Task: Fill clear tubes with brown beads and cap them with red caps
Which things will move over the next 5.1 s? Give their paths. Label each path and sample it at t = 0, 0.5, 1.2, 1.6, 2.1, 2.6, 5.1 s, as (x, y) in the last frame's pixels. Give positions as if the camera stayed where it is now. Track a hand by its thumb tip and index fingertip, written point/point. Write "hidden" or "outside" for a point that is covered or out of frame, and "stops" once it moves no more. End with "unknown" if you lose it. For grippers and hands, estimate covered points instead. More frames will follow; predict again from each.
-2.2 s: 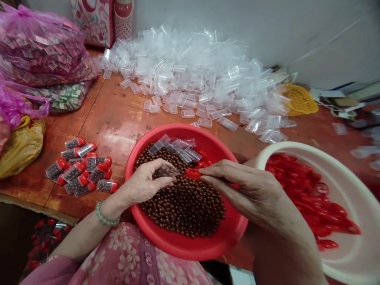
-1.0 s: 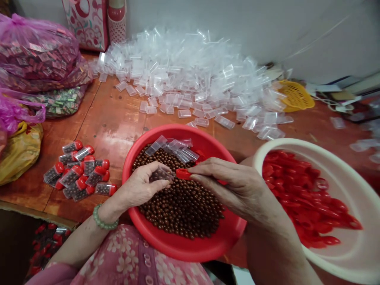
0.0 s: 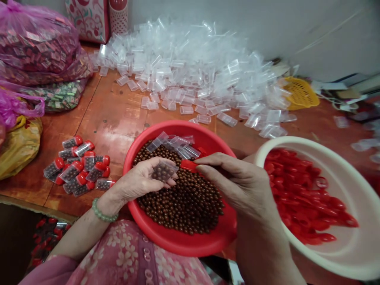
clear plastic tube: (164, 170) (164, 170) (157, 171) (156, 169) (161, 170) (160, 173) hidden
red cap: (188, 165) (169, 161) (161, 164) (159, 161) (163, 159) (161, 161) hidden
left hand: (169, 189)/(177, 167) (172, 176)/(177, 171) (168, 170)/(173, 160) (166, 165)/(168, 161) (169, 170)/(175, 155) (168, 173)/(178, 164) unknown
right hand: (196, 168)/(192, 166) (176, 168)/(170, 166) (168, 175)/(164, 174) (172, 175)/(174, 162) (150, 187)/(160, 148) (157, 177)/(157, 154) (163, 169)/(157, 169)

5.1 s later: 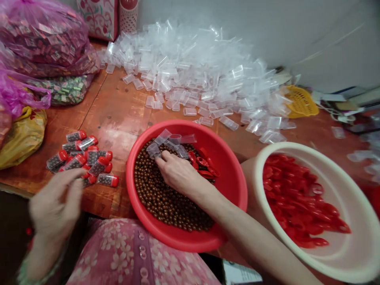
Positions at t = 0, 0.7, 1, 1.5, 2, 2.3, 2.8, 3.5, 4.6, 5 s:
clear plastic tube: (154, 150) (159, 178) (156, 188) (164, 184) (173, 179) (166, 176) (163, 171) (180, 171) (169, 160) (170, 164)
right hand: (166, 166)/(159, 166) (162, 188)/(156, 177) (154, 207)/(151, 195) (172, 204)/(152, 191) (184, 199)/(162, 183) (170, 182)/(161, 180) (171, 175)/(161, 167) (198, 152)/(196, 151) (186, 159)/(185, 159) (204, 139)/(196, 138)

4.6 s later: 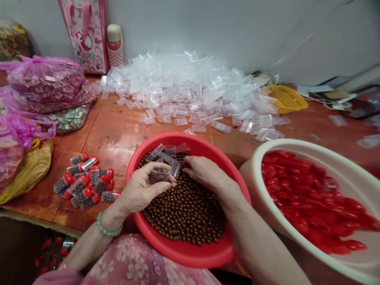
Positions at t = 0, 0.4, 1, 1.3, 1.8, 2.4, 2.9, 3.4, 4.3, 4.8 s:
clear plastic tube: (160, 174) (161, 178) (160, 178) (159, 175) (156, 175) (156, 183) (159, 185) (159, 182) (162, 186) (159, 187)
red cap: hidden (193, 160) (179, 170) (183, 170) (174, 174) (165, 171) (168, 189) (171, 174) (163, 180) (160, 177)
left hand: (175, 188)/(172, 173) (175, 185)/(171, 173) (172, 185)/(172, 175) (171, 182)/(170, 174) (172, 181)/(165, 176) (169, 188)/(162, 183) (165, 188)/(161, 185) (169, 190)/(166, 184) (174, 193)/(173, 189) (176, 192)/(173, 186)
right hand: (184, 170)/(183, 169) (190, 151)/(184, 150) (165, 183)/(165, 175) (168, 183)/(177, 179) (176, 149)/(171, 153) (165, 162)/(163, 166) (163, 179)/(162, 179) (172, 181)/(171, 169) (166, 185)/(164, 182) (157, 193)/(156, 169)

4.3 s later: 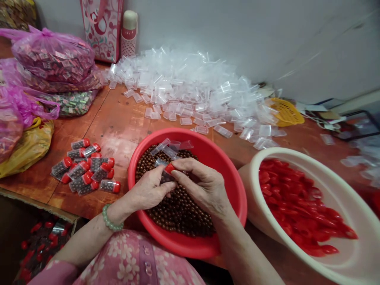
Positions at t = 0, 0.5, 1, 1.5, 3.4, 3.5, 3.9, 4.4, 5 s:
clear plastic tube: (166, 177) (165, 176) (161, 180) (160, 185) hidden hidden hidden hidden hidden
red cap: (170, 169) (168, 165) (164, 167) (162, 173) hidden hidden hidden hidden hidden
clear plastic tube: hidden hidden hidden hidden (158, 179) (159, 180) (166, 177) (168, 174) (169, 172)
left hand: (178, 183)/(177, 180) (185, 180)/(179, 176) (164, 157)/(178, 172) (159, 161)/(164, 178) unknown
right hand: (173, 174)/(170, 171) (161, 182)/(164, 157) (154, 184)/(159, 158) (157, 189)/(157, 165) (153, 190)/(146, 178) (156, 191)/(148, 178) (164, 191)/(155, 174) (172, 182)/(165, 179) (194, 167)/(187, 161)

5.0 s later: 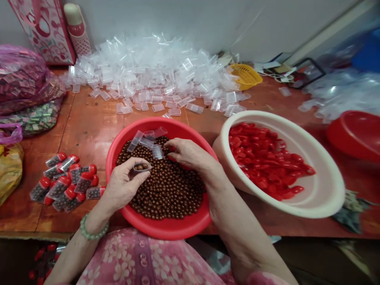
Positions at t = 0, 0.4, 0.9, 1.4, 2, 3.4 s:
red cap: hidden (174, 149) (153, 158) (145, 160) (150, 154) (142, 165)
left hand: (150, 176)/(152, 170) (154, 173)/(154, 168) (152, 172)/(148, 166) (148, 173)/(147, 166) (151, 176)/(150, 171) (154, 179)/(153, 178)
right hand: (171, 155)/(164, 150) (178, 161)/(174, 162) (163, 154)/(168, 149) (148, 166)/(146, 161) (151, 157)/(145, 149) (145, 167)/(142, 162)

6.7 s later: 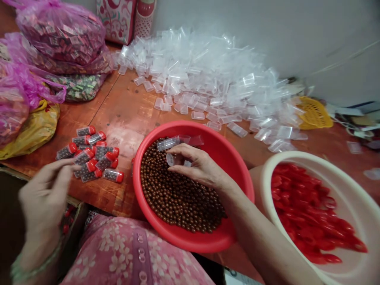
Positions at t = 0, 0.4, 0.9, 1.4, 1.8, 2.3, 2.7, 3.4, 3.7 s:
clear plastic tube: (174, 160) (169, 154) (171, 164) (175, 176) (178, 187) (181, 176) (176, 170) (177, 162) (179, 166)
red cap: hidden hidden hidden hidden hidden (205, 157) (206, 154) (196, 148) (188, 153)
left hand: (86, 169)/(88, 159) (158, 158)/(165, 150) (165, 169)/(171, 166) (167, 195)/(165, 190) (177, 188)/(180, 187) (186, 185)/(186, 182) (190, 181)/(184, 174) (189, 177)/(187, 166) (185, 182)/(189, 168)
right hand: (169, 168)/(167, 156) (158, 159)/(162, 155) (155, 187)/(157, 186) unknown

